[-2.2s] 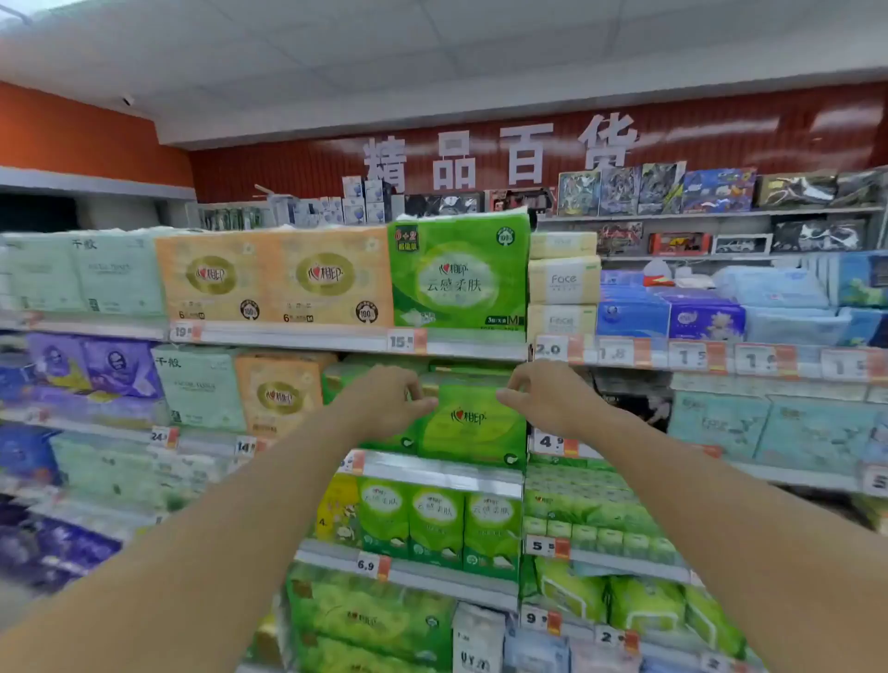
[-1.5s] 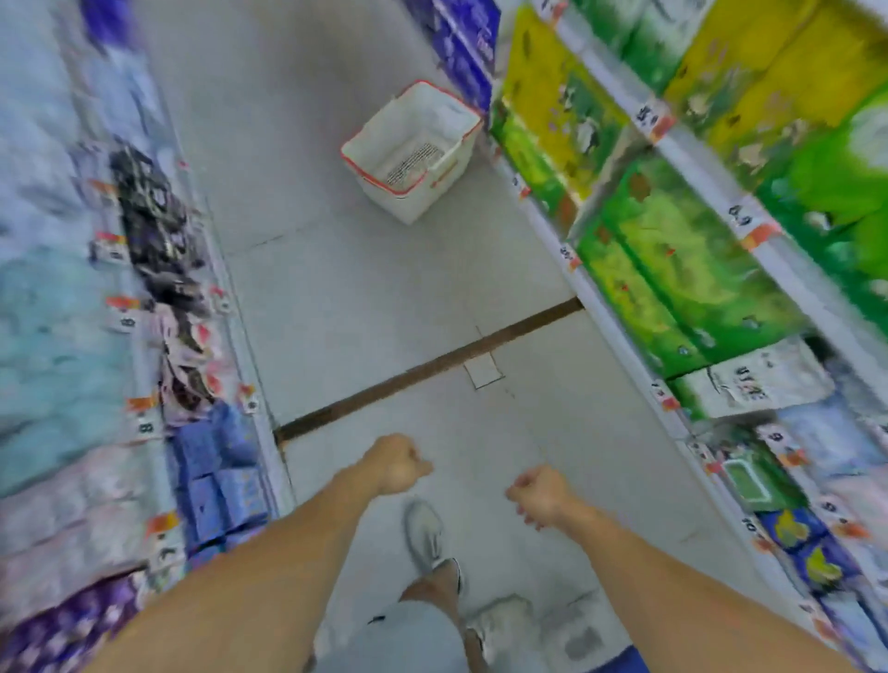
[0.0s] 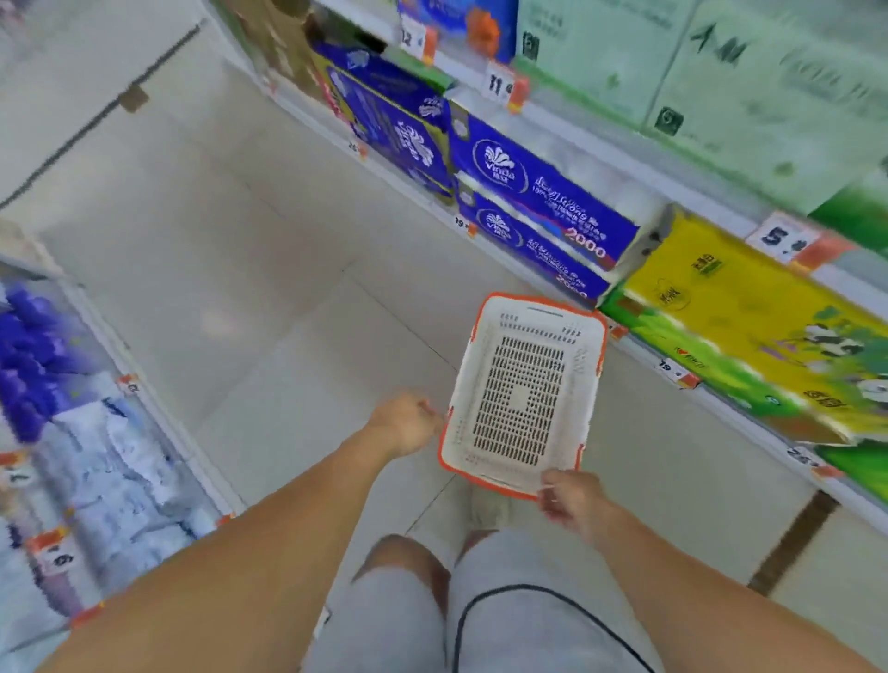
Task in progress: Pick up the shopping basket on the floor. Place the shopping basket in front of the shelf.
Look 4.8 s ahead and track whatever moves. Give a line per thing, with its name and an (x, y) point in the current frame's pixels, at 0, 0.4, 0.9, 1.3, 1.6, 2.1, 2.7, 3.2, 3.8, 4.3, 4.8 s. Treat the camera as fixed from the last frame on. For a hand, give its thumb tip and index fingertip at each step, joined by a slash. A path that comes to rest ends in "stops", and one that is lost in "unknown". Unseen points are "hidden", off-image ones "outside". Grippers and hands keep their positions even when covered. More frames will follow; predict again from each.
white shopping basket with orange handles: (524, 395) (523, 398) (516, 402) (553, 483) (691, 585) outside outside outside outside outside outside
white shopping basket with orange handles: (524, 398) (522, 402) (515, 402) (554, 485) (696, 592) outside outside outside outside outside outside
left hand: (443, 418)/(432, 429) (506, 317)/(507, 296) (535, 314)/(524, 306) (558, 355)/(558, 356) (723, 431)/(719, 415) outside outside outside outside outside outside
right hand: (542, 487)/(543, 489) (513, 440)/(508, 445) (499, 494)/(498, 500) (581, 665)/(576, 653) outside outside outside outside outside outside outside

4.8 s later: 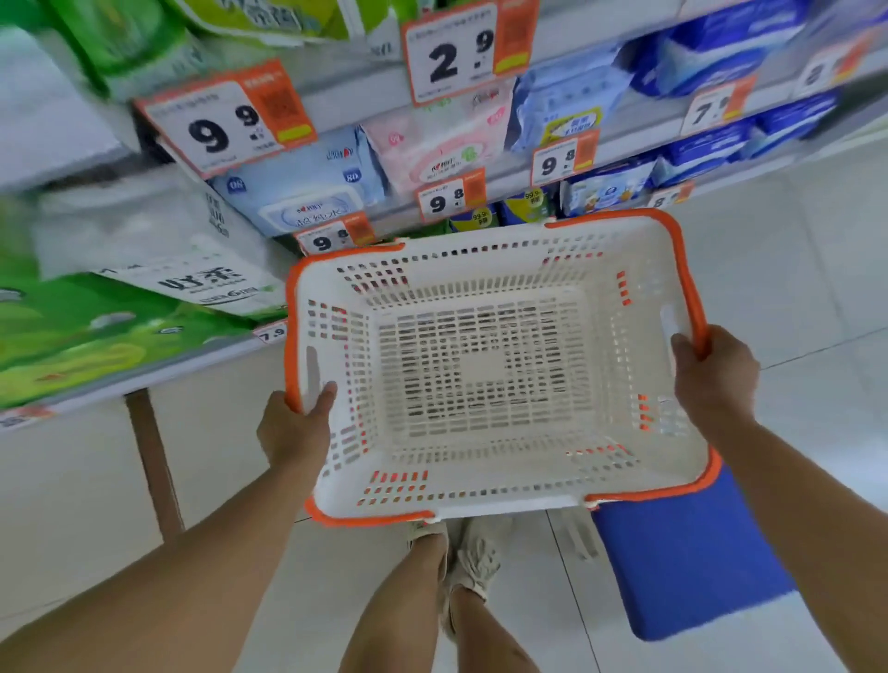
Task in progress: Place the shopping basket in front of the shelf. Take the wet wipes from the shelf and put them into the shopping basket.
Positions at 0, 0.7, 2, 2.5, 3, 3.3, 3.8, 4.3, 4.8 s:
white shopping basket with orange handles: (497, 368) (736, 328) (714, 302) stops
large teal wet wipes pack: hidden outside outside outside outside outside (833, 178) (742, 282) (742, 282)
left hand: (325, 386)/(308, 409) (660, 381)/(664, 401) (780, 227)/(720, 228) outside outside outside outside outside outside
right hand: (681, 338)/(687, 357) outside outside outside outside outside outside outside outside

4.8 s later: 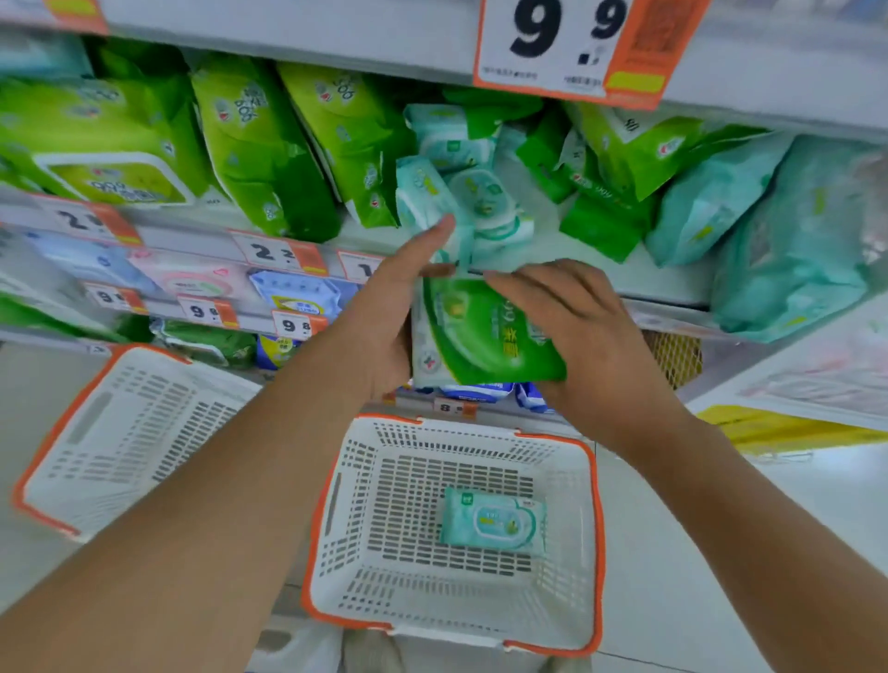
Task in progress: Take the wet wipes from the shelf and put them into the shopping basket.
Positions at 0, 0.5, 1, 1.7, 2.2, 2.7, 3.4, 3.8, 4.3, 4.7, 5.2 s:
small green wipes pouch: (483, 330) (275, 409) hidden hidden (173, 495) stops
small teal wet wipes pack: (427, 205) (427, 205) (420, 196) (402, 239) (358, 381) (416, 547) stops
small teal wet wipes pack: (486, 208) (486, 208) (484, 190) (490, 216) (479, 346) (481, 474) stops
large teal wet wipes pack: (791, 243) (791, 243) (791, 243) (791, 243) (791, 243) (791, 243) (807, 233) (752, 237) (731, 237) (626, 315) (464, 472)
left hand: (469, 249)/(495, 276) (168, 430)/(169, 415) (418, 220)/(393, 200) (431, 240)/(416, 212) (366, 377)/(365, 360) (466, 368)/(431, 349) (738, 272)/(759, 252) (749, 239)/(729, 221) (739, 302)/(699, 231) (609, 344)/(615, 314) (450, 482)/(429, 456)
right hand: (527, 367)/(498, 268) (271, 410)/(270, 405) (402, 195)/(484, 154) (476, 151)/(485, 191) (493, 411)/(487, 309) (565, 364)/(595, 316) (742, 260)/(863, 264) (721, 354)/(750, 288) (743, 315)/(782, 274) (781, 317)/(732, 298) (505, 468)/(502, 456)

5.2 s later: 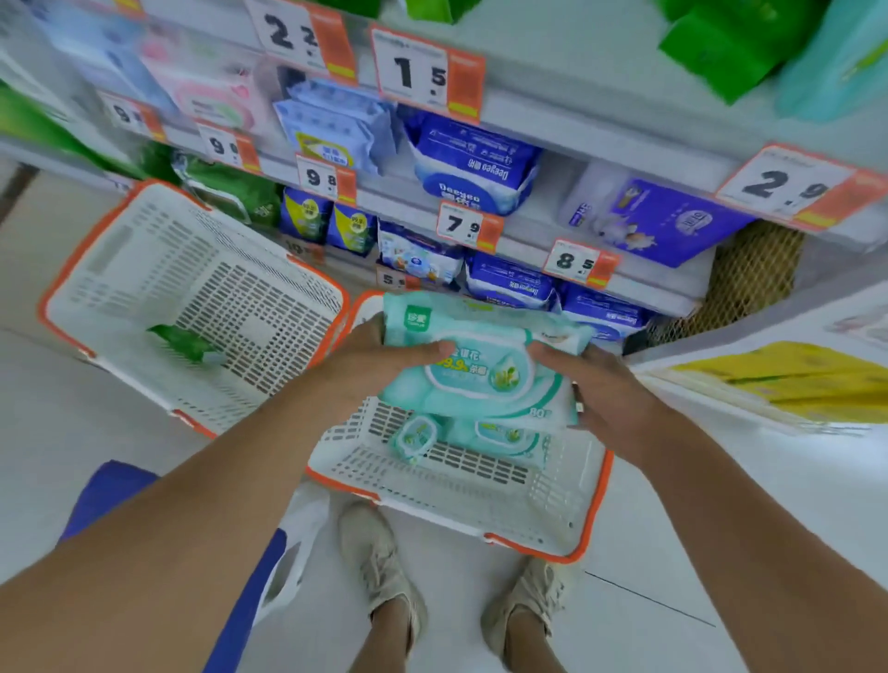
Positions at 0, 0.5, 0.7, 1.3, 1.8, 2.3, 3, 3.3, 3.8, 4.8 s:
large teal wet wipes pack: (479, 364) (422, 389) stops
large teal wet wipes pack: (839, 62) (839, 62) (839, 62) outside (837, 56) (778, 125) (494, 376) (461, 466) stops
large lime green wet wipes pack: outside outside outside outside outside outside outside outside outside (408, 284)
left hand: (462, 348)/(444, 327) (414, 311)/(418, 298) (671, 127)/(689, 101) outside outside/(835, 28) (770, 36)/(773, 57) (444, 298)/(438, 333) (398, 381)/(384, 379) outside (272, 298)/(276, 238)
right hand: (528, 348)/(526, 342) (527, 355)/(532, 343) (871, 92)/outside outside outside outside (576, 346)/(560, 366) (557, 419)/(562, 421) outside (407, 324)/(354, 215)

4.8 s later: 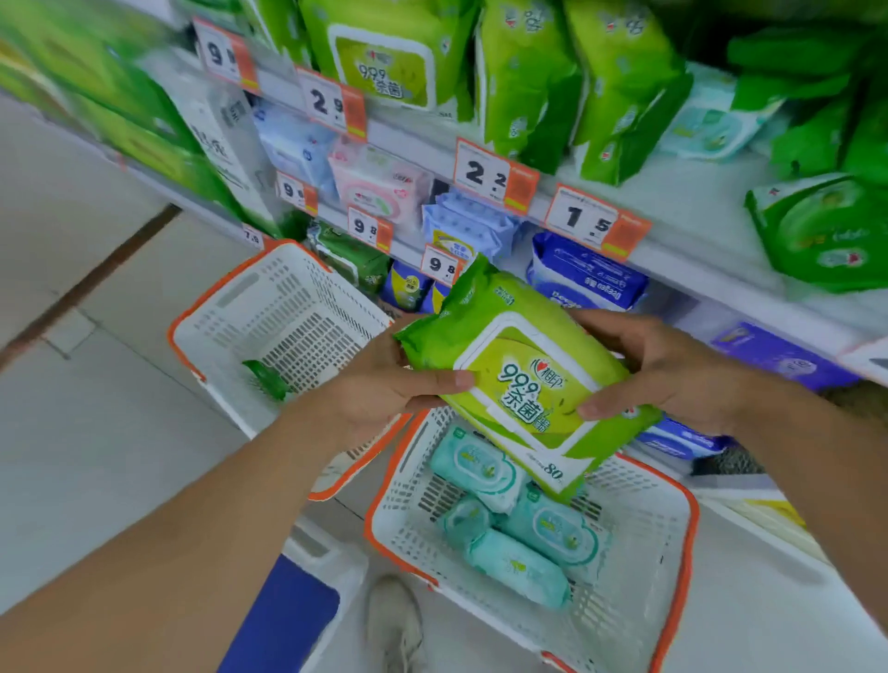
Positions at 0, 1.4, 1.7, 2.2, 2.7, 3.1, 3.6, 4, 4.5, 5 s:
large lime green wet wipes pack: (524, 377) (341, 383) (295, 364) stops
small green wipes pouch: (819, 233) (819, 233) (819, 233) (819, 233) (866, 201) (730, 163) (468, 298) (254, 311) stops
small green wipes pouch: hidden hidden hidden outside outside (789, 220) (540, 339) (391, 390) stops
left hand: (464, 386)/(458, 331) (252, 385)/(275, 375) (269, 311)/(263, 314) (747, 215)/(710, 174) (873, 215)/(854, 193) (737, 150)/(669, 150) (491, 333)/(494, 334) (255, 336)/(252, 350) outside/(870, 156) (852, 148)/(799, 162)
right hand: (583, 433)/(542, 331) (266, 348)/(281, 317) (345, 297)/(350, 279) (834, 206)/outside (823, 251)/(823, 224) (817, 208)/(873, 211) (603, 334)/(595, 335) (350, 354)/(358, 380) outside (873, 157)/(859, 179)

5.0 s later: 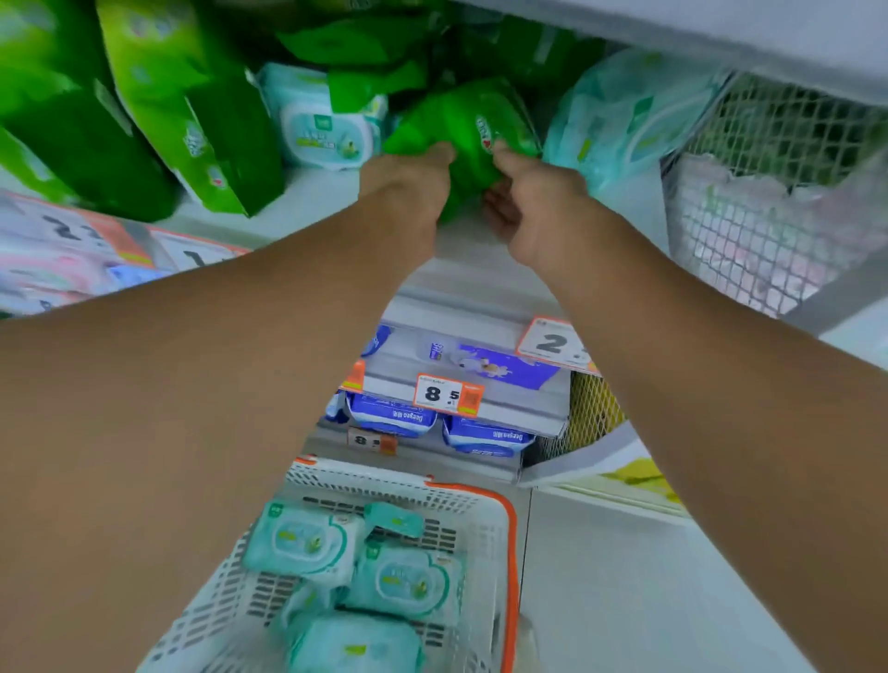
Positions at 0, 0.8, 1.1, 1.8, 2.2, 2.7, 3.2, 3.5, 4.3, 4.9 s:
small green wipes pouch: (430, 146) (167, 256) (51, 405) (52, 522) (52, 522) (52, 522) (52, 522) (52, 522) (52, 522) hidden
small green wipes pouch: (493, 128) (299, 280) (20, 388) outside outside outside outside outside outside hidden
large teal wet wipes pack: (635, 118) (635, 118) (635, 118) (635, 118) (635, 118) (636, 104) (526, 182) (509, 152) (311, 580) (311, 580)
left hand: (454, 137)/(434, 158) outside outside outside (441, 253)/(428, 229) (492, 273)/(488, 207) (503, 232)/(474, 157) (492, 196)/(466, 165) (182, 557)/(192, 534) (361, 240)/(380, 192)
right hand: (482, 143)/(493, 166) (337, 303)/(327, 291) (105, 363)/(95, 358) outside (471, 182)/(566, 197) (588, 136)/(601, 137) (566, 134)/(631, 165) (607, 88)/(586, 153) (388, 572)/(387, 539) (391, 10)/(388, 93)

